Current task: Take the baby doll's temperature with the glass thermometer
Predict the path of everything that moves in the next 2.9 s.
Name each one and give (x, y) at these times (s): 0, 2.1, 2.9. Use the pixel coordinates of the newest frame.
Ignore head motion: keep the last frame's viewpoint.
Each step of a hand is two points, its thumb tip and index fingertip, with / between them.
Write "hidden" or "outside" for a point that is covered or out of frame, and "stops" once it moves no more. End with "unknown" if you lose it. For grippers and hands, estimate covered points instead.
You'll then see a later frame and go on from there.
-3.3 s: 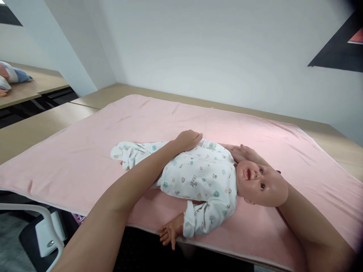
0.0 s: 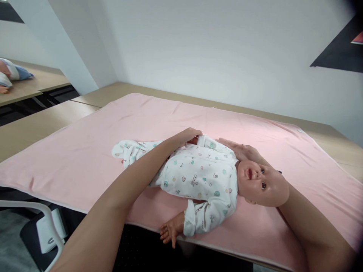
right hand: (249, 160)/(230, 151) (239, 161)/(230, 155) (244, 187)/(230, 157)

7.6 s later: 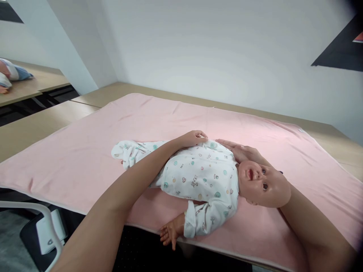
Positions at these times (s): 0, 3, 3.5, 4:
right hand: (242, 149)/(226, 147) (243, 156)/(225, 149) (245, 155)/(227, 147) (245, 153)/(226, 150)

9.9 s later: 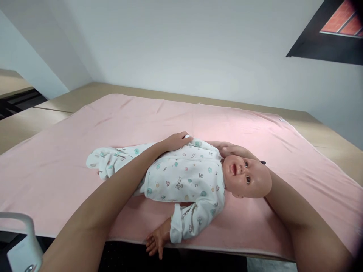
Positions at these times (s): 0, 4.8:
left hand: (194, 137)/(190, 142) (175, 161)/(182, 143)
right hand: (224, 152)/(205, 143) (221, 132)/(216, 133)

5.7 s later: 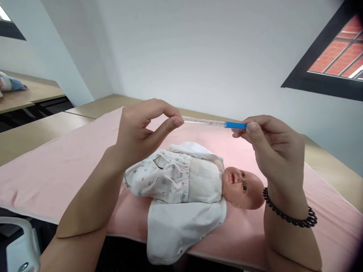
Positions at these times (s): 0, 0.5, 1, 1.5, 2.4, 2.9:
glass thermometer with blue end: (214, 123) (212, 122) (212, 131) (213, 124) (323, 121) (226, 138)
left hand: (184, 119)/(180, 127) (184, 120)/(186, 121) (184, 119)/(177, 136) (188, 123)/(185, 122) (178, 146)/(176, 144) (180, 139)/(180, 138)
right hand: (249, 126)/(241, 128) (237, 133)/(236, 127) (245, 129)/(234, 144) (241, 131)/(235, 125) (282, 120)/(272, 133) (237, 138)/(239, 140)

